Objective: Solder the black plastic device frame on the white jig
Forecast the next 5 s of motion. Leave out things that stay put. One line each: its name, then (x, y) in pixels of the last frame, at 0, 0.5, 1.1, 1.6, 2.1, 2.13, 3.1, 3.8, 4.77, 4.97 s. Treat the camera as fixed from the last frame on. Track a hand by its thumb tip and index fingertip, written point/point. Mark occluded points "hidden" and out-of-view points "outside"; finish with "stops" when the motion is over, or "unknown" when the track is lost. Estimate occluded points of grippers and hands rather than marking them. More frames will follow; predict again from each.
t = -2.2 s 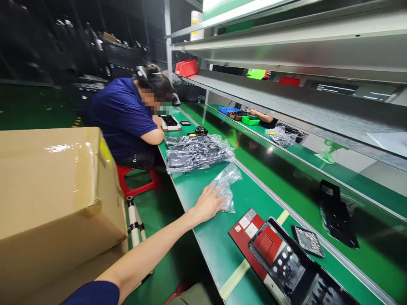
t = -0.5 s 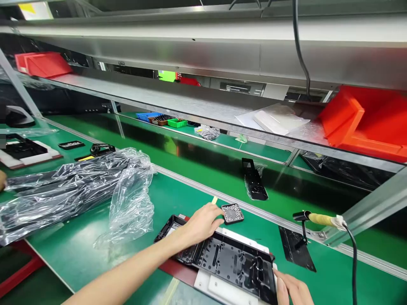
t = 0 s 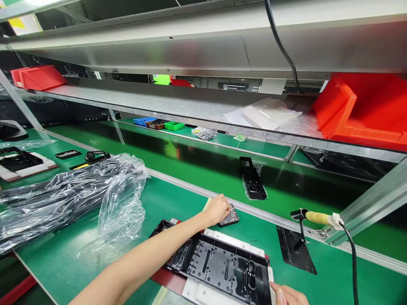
yellow-handled soldering iron: (317, 218) (317, 218) (317, 218) (317, 218) (317, 218) (317, 218) (317, 218) (317, 217) (287, 242) (278, 250)
left hand: (232, 212)/(230, 207) (231, 237)/(232, 240) (234, 277)/(235, 282) (228, 285)/(238, 286) (226, 285)/(237, 284) (226, 285)/(237, 284) (234, 284)/(238, 284) (232, 277)/(233, 286) (226, 294)/(232, 283) (224, 290)/(232, 279)

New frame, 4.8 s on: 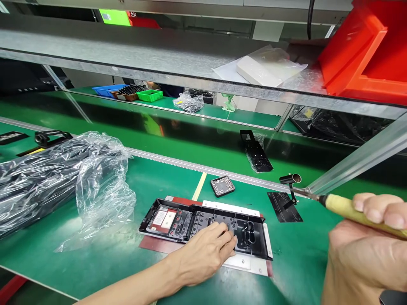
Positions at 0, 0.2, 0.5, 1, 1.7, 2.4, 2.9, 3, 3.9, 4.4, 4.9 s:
yellow-handled soldering iron: (287, 201) (278, 209) (259, 229) (241, 225) (237, 229) stops
left hand: (229, 250)/(234, 241) (228, 248)/(234, 239) (215, 243)/(223, 234) (213, 241)/(220, 234) (219, 191)/(219, 192) (233, 185)/(229, 182) (235, 219)/(237, 222) (237, 222)/(238, 224) (231, 224)/(236, 228) unknown

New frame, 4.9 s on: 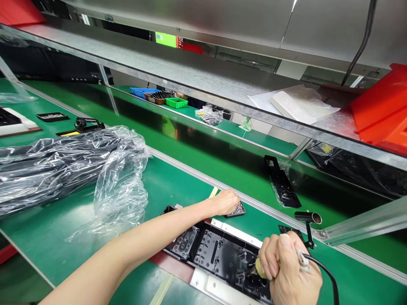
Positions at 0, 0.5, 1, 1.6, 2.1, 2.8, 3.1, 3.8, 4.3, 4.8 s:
left hand: (241, 209)/(238, 204) (220, 238)/(221, 242) (220, 260)/(219, 268) (210, 265)/(218, 267) (227, 216)/(228, 218) (238, 205)/(236, 200) (233, 210)/(228, 209) (215, 239)/(217, 246) (218, 243)/(226, 244) (213, 243)/(226, 241)

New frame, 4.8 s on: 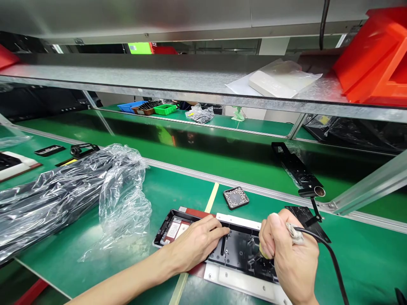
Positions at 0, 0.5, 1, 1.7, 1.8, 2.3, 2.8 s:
yellow-handled soldering iron: (266, 248) (264, 250) (259, 247) (260, 247) (261, 246) (266, 249) (257, 249)
left hand: (219, 237)/(232, 233) (223, 241)/(234, 235) (222, 241)/(230, 236) (220, 245)/(228, 238) stops
right hand: (270, 214)/(277, 243) (270, 221)/(276, 246) (275, 215)/(280, 244) (282, 220)/(275, 238) (282, 220)/(278, 244) (282, 224)/(281, 250) (280, 223)/(275, 247)

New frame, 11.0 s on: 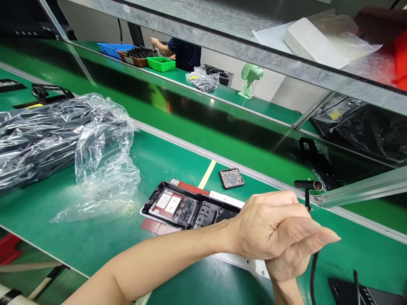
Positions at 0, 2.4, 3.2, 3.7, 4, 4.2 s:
left hand: (322, 232)/(319, 240) (322, 234)/(317, 243) (320, 234)/(308, 243) stops

